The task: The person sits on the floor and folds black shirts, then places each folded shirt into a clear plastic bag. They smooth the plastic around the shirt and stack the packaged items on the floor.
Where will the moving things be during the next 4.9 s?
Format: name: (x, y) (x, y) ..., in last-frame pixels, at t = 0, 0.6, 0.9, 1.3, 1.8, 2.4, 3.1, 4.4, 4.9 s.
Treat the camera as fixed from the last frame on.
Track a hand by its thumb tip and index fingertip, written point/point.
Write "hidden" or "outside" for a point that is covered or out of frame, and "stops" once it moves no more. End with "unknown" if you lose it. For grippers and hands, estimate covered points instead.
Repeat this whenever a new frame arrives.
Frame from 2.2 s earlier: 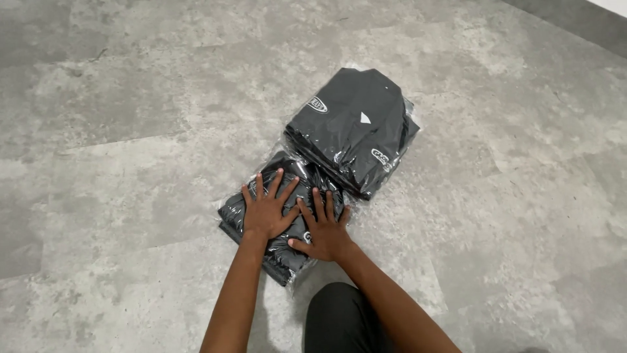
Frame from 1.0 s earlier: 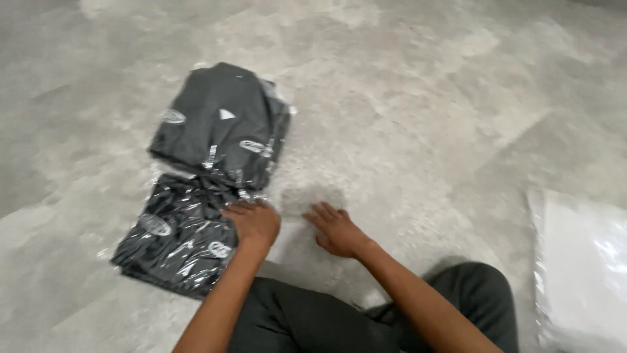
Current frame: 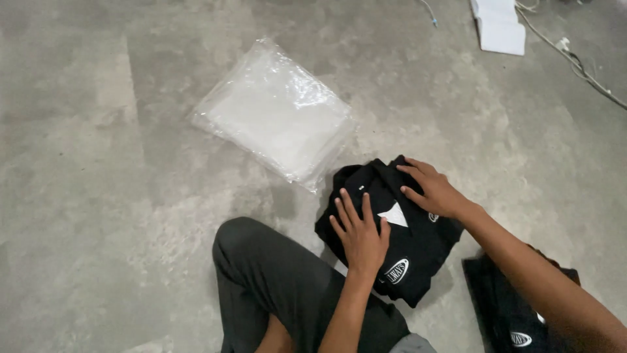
folded black collared shirt with white logos: (394, 227) (400, 237) (407, 237) (406, 235) (412, 238) (372, 219) (96, 265) (111, 271) (111, 271)
left hand: (385, 221)/(365, 195) (380, 258)/(343, 249) (377, 261)/(343, 252) (378, 264)/(358, 262) (382, 253)/(347, 245) (341, 239)/(307, 223) (69, 294)/(17, 299) (227, 188)/(223, 174) (277, 162)/(269, 146)
right hand: (402, 188)/(397, 169) (429, 217)/(443, 216) (432, 207)/(434, 214) (427, 208)/(429, 222) (430, 208)/(418, 200) (397, 190)/(387, 164) (117, 229)/(107, 199) (266, 158)/(271, 146) (278, 148)/(275, 142)

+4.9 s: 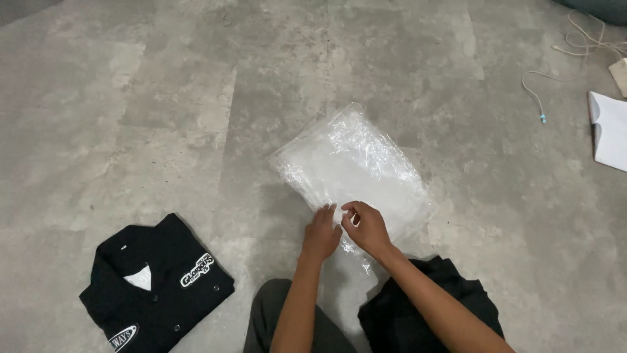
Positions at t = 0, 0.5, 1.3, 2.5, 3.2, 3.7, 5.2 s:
folded black collared shirt with white logos: (157, 287) (157, 287) (157, 287) (157, 287) (170, 278) (196, 246) (201, 253)
clear plastic bag: (353, 181) (310, 217) (174, 293) outside outside outside outside
left hand: (338, 226)/(335, 206) (272, 213)/(277, 209) (98, 310)/(99, 293) outside/(196, 333) (174, 346)/(148, 334) (170, 316)/(161, 298) (182, 270)/(174, 258)
right hand: (345, 217)/(344, 210) (297, 253)/(295, 243) (182, 292)/(203, 268) (182, 308)/(187, 315) (195, 242)/(221, 222) (218, 232)/(235, 227) (220, 234)/(240, 209)

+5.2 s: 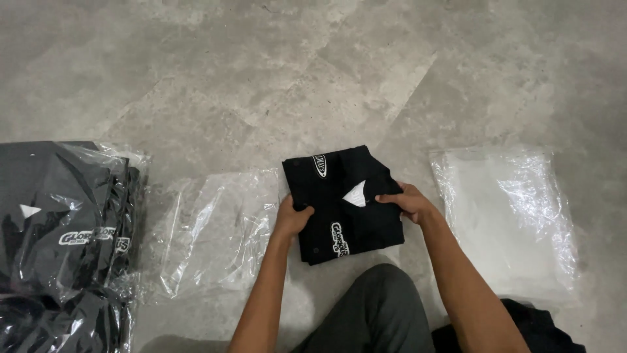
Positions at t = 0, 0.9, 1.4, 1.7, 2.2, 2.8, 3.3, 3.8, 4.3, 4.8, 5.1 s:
folded black collared shirt with white logos: (344, 205) (364, 216) (364, 211) (363, 211) (358, 213) (361, 222) (361, 220) (357, 224) (359, 219) (358, 198) (341, 196)
clear plastic bag: (211, 233) (211, 233) (211, 233) (211, 233) (211, 233) (211, 233) (211, 233) (211, 233) (211, 233) (238, 213) (239, 193)
left hand: (314, 208)/(306, 193) (320, 222)/(325, 222) (333, 202)/(338, 151) (334, 202)/(330, 172) (333, 196)/(335, 166) (345, 242)/(353, 229) (351, 237)/(352, 229) (328, 269)/(333, 243) (321, 264)/(324, 243) (278, 233)/(267, 215) (267, 221)/(265, 216)
right hand: (368, 198)/(382, 185) (422, 213)/(404, 210) (378, 207)/(372, 155) (361, 202)/(362, 167) (368, 196)/(368, 183) (358, 243)/(355, 193) (372, 255)/(359, 197) (370, 256)/(355, 200) (371, 246)/(357, 197) (364, 206)/(363, 175) (340, 209)/(351, 184)

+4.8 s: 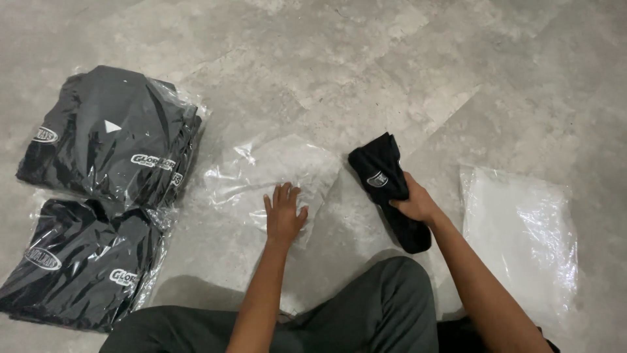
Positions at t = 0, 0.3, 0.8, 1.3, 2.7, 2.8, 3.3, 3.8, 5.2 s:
folded black collared shirt with white logos: (389, 190) (379, 183) (348, 209) (334, 202) (315, 201) (315, 198) (305, 197) (309, 194) (288, 162)
clear plastic bag: (272, 182) (276, 165) (271, 164) (267, 154) (278, 151) (279, 149) (278, 161) (283, 165) (279, 161)
left hand: (305, 208)/(298, 191) (297, 196)/(294, 191) (300, 208)/(295, 200) (287, 172)/(285, 172) (293, 197)/(298, 196) (293, 205)/(297, 202) (306, 229)/(268, 227) (303, 220)/(291, 211) (303, 226)/(289, 205)
right hand: (390, 201)/(394, 174) (372, 196)/(383, 178) (344, 217)/(356, 207) (343, 225)/(341, 191) (326, 218)/(328, 194) (323, 215)/(329, 191) (309, 225)/(323, 190) (320, 212)/(328, 183) (299, 176)/(304, 158)

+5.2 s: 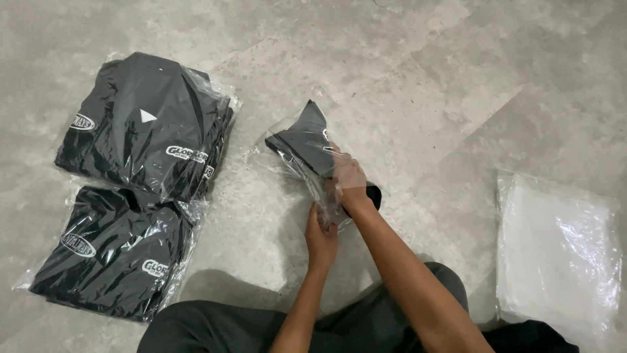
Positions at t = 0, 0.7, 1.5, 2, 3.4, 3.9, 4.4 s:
clear plastic bag: (309, 157) (317, 165) (314, 164) (316, 161) (314, 168) stops
left hand: (330, 225)/(316, 202) (325, 236)/(307, 216) (320, 238)/(294, 225) (363, 195)/(358, 181) (292, 245)/(290, 220) (284, 241)/(284, 242) (271, 237)/(274, 238)
right hand: (328, 173)/(334, 155) (336, 178)/(350, 152) (290, 186)/(314, 145) (313, 189)/(323, 158) (351, 226)/(353, 210) (381, 211)/(381, 209) (385, 212)/(382, 211)

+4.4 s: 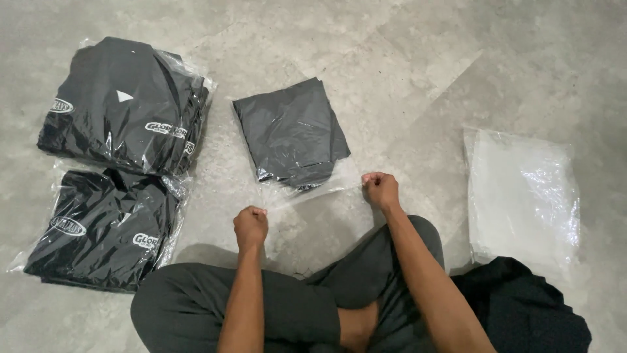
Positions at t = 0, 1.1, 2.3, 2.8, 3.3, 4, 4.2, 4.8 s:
left hand: (259, 213)/(263, 214) (258, 216)/(261, 216) (256, 215)/(259, 216) (247, 214)/(246, 211) (281, 199)/(285, 193) (287, 210)/(287, 198) (275, 227)/(284, 200) (269, 223)/(273, 209)
right hand: (366, 180)/(364, 180) (359, 188)/(356, 188) (362, 193)/(362, 193) (370, 185)/(372, 182) (338, 181)/(339, 180) (342, 193)/(336, 185) (357, 197)/(341, 186) (355, 194)/(354, 191)

